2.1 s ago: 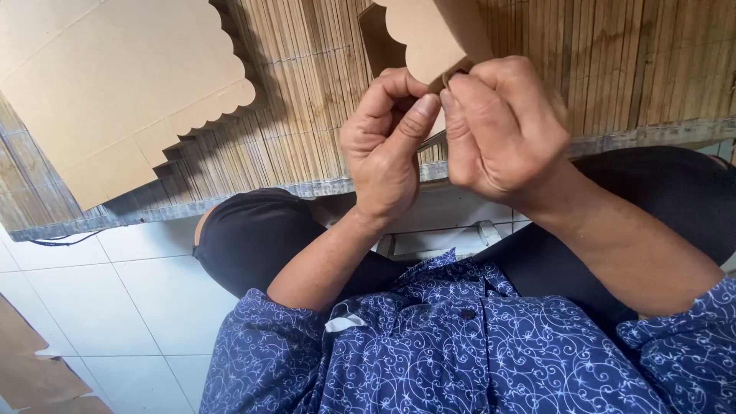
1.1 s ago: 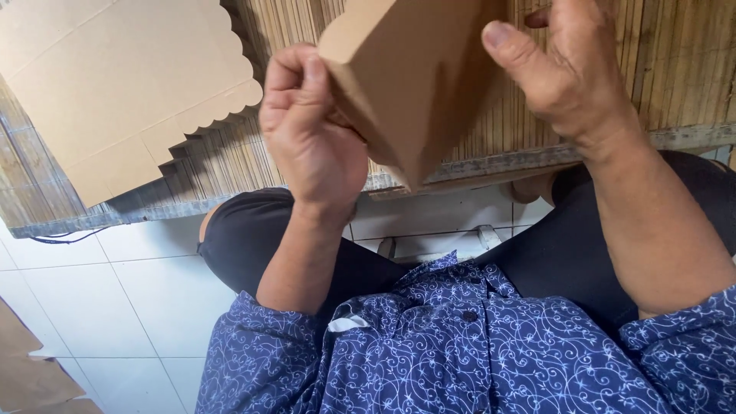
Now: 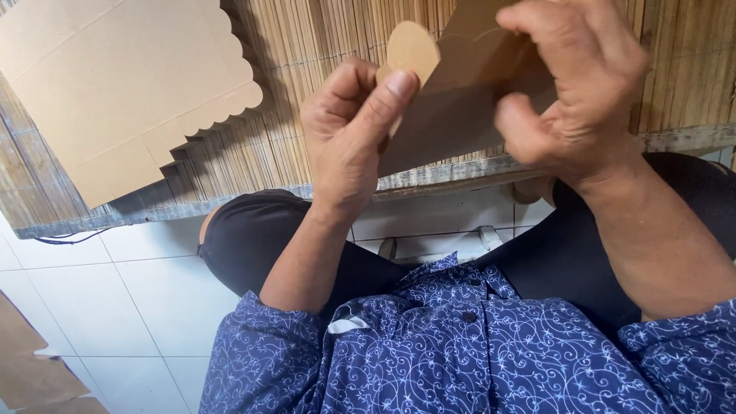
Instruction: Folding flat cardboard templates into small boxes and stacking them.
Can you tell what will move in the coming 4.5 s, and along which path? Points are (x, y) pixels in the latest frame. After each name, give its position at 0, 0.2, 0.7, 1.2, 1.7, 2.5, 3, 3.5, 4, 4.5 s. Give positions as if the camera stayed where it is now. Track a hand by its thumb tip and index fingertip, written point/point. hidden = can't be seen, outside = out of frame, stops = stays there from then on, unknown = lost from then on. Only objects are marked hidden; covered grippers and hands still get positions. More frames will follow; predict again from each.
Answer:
folded brown cardboard box with scalloped lid: (466, 80) (487, 58) (465, 55) (483, 62) (479, 81) (475, 78) (468, 71) (405, 57) (417, 77) (402, 83)
left hand: (397, 85)/(393, 109) (422, 114)/(420, 90) (407, 105)/(404, 120) (389, 103)/(388, 128) (425, 143)/(440, 115) (425, 122)/(442, 82) (409, 124)/(418, 111) (430, 143)/(437, 157) (441, 135)/(450, 149) (441, 138)/(442, 140)
right hand: (514, 78)/(501, 17) (528, 65)/(536, 56) (489, 90)/(482, 88) (453, 134)/(470, 133) (473, 131)/(465, 127) (468, 107)/(463, 107) (462, 109)/(467, 93) (496, 115)/(493, 109) (478, 120)/(485, 129) (464, 128)/(466, 132)

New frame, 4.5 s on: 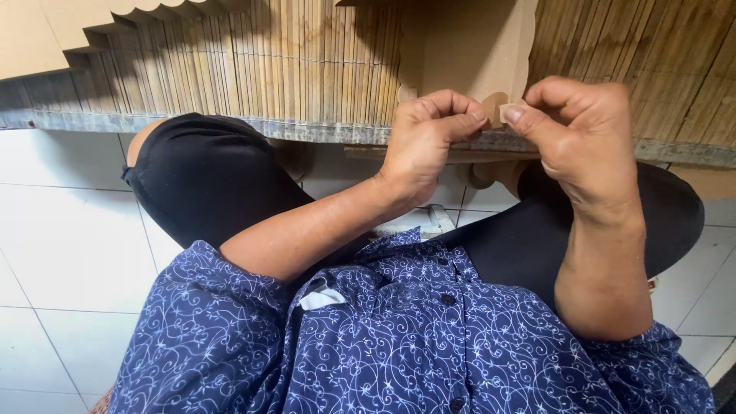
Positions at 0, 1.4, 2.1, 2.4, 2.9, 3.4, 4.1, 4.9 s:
folded brown cardboard box with scalloped lid: (460, 40) outside (579, 57) (716, 253) (642, 305) (641, 282) (639, 273) (620, 258)
left hand: (478, 119)/(481, 121) (486, 102)/(485, 98) (525, 130)/(517, 118) (568, 258)/(569, 240) (547, 282)/(545, 292) (526, 264)/(522, 270) (523, 273)/(523, 280) (510, 261)/(511, 267)
right hand: (510, 114)/(512, 120) (513, 105)/(512, 123) (573, 144)/(546, 167) (638, 244)/(628, 240) (594, 295)/(585, 313) (571, 285)/(574, 300) (561, 299)/(553, 311) (544, 294)/(543, 299)

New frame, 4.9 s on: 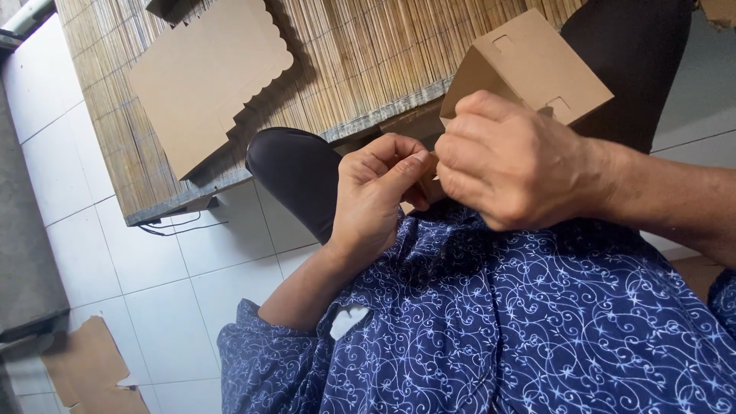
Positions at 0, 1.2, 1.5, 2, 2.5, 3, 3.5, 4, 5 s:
folded brown cardboard box with scalloped lid: (506, 109) (504, 67) (515, 63) (502, 73) (503, 75) (497, 77) (496, 81) (499, 80) (498, 75)
left hand: (421, 159)/(428, 164) (548, 154)/(545, 155) (544, 160)/(547, 149) (543, 165)/(544, 168) (540, 155)/(544, 156) (533, 157)/(540, 157) (538, 165)/(545, 166) (538, 158)/(545, 159) (541, 151)/(540, 140)
right hand: (446, 168)/(457, 176) (566, 159)/(562, 171) (567, 154)/(568, 169) (561, 154)/(555, 161) (551, 149)/(549, 157) (552, 151)/(551, 159) (561, 154)/(563, 169) (566, 151)/(565, 163) (563, 148)/(564, 166)

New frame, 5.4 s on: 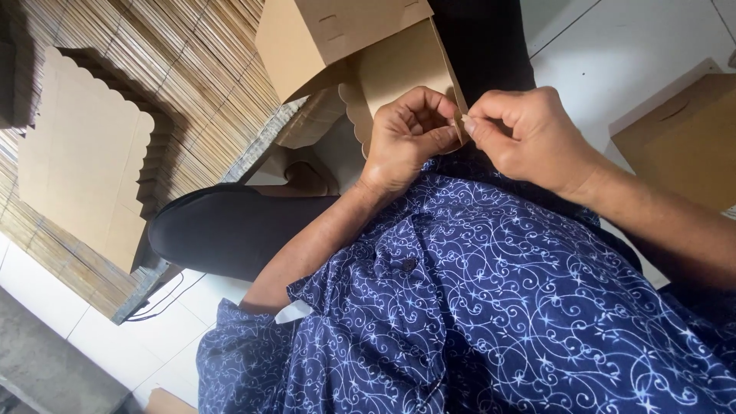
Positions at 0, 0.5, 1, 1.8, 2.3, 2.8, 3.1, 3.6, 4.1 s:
folded brown cardboard box with scalloped lid: (362, 60) (373, 54) (362, 43) (187, 95) (236, 5) (222, 25) (200, 26) (219, 6) (182, 48)
left hand: (457, 129)/(453, 114) (449, 125)/(449, 103) (426, 102)/(453, 130) outside/(162, 20) (272, 94)/(190, 57) (243, 79)/(212, 88) (194, 83)/(193, 90) (183, 52)/(209, 63) (216, 245)/(33, 223)
right hand: (473, 120)/(473, 143) (486, 109)/(473, 107) (450, 99)/(443, 77) (261, 22)/outside outside (278, 0)/outside outside outside outside

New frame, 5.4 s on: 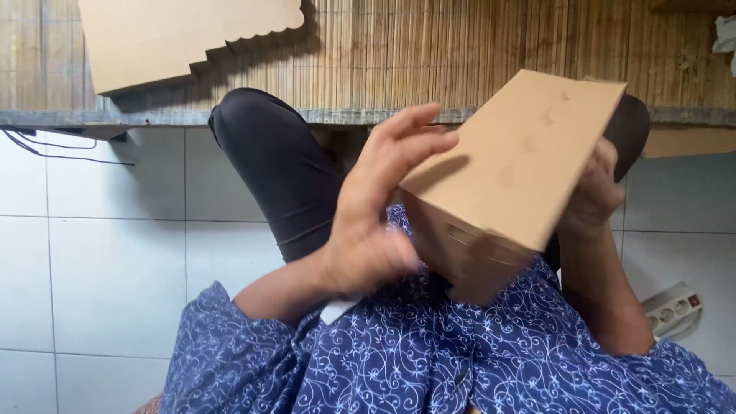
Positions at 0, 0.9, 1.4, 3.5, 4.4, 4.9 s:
folded brown cardboard box with scalloped lid: (512, 178) (480, 231) (517, 198) hidden hidden hidden
left hand: (428, 271)/(455, 141) (497, 202)/(494, 141) (531, 175)/(509, 102) (420, 99)/(392, 84) outside/(259, 5) (300, 7)/(264, 19)
right hand: (574, 164)/(565, 155) (494, 246)/(499, 167) (538, 226)/(524, 156) (644, 171)/(653, 176) (594, 139)/(606, 129) (592, 138)/(603, 127)

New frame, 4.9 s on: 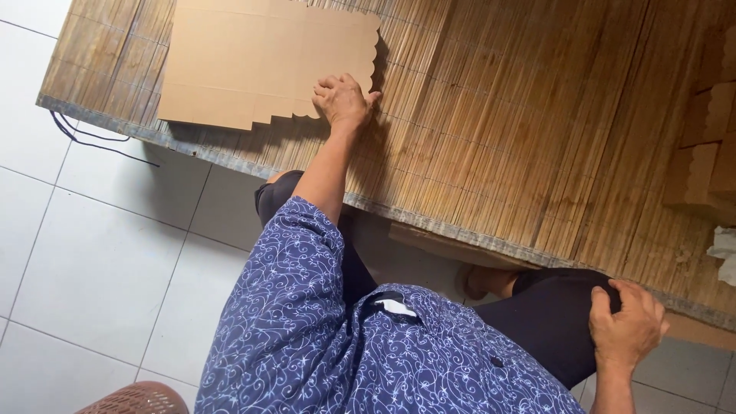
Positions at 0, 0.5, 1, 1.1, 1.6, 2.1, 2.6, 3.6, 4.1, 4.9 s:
flat scalloped cardboard template: (268, 60) (270, 57) (263, 60) (264, 61) (273, 75) (410, 71) (536, 154) (477, 172) (480, 171) (474, 165)
left hand: (376, 90)/(342, 88) (368, 83)/(348, 85) (335, 83)/(337, 87) (334, 82)/(333, 90) (345, 75)/(342, 86) (395, 31)/(399, 53) (422, 103)/(419, 117) (468, 219)/(464, 180) (474, 219)/(470, 180) (474, 216)/(470, 176)
right hand: (601, 291)/(612, 284) (603, 290)/(614, 282) (602, 286)/(612, 281) (602, 287)/(613, 280) (607, 289)/(617, 282) (602, 278)/(617, 270) (621, 265)/(624, 257) (579, 190)/(595, 150) (600, 168)/(599, 145) (554, 200)/(567, 179)

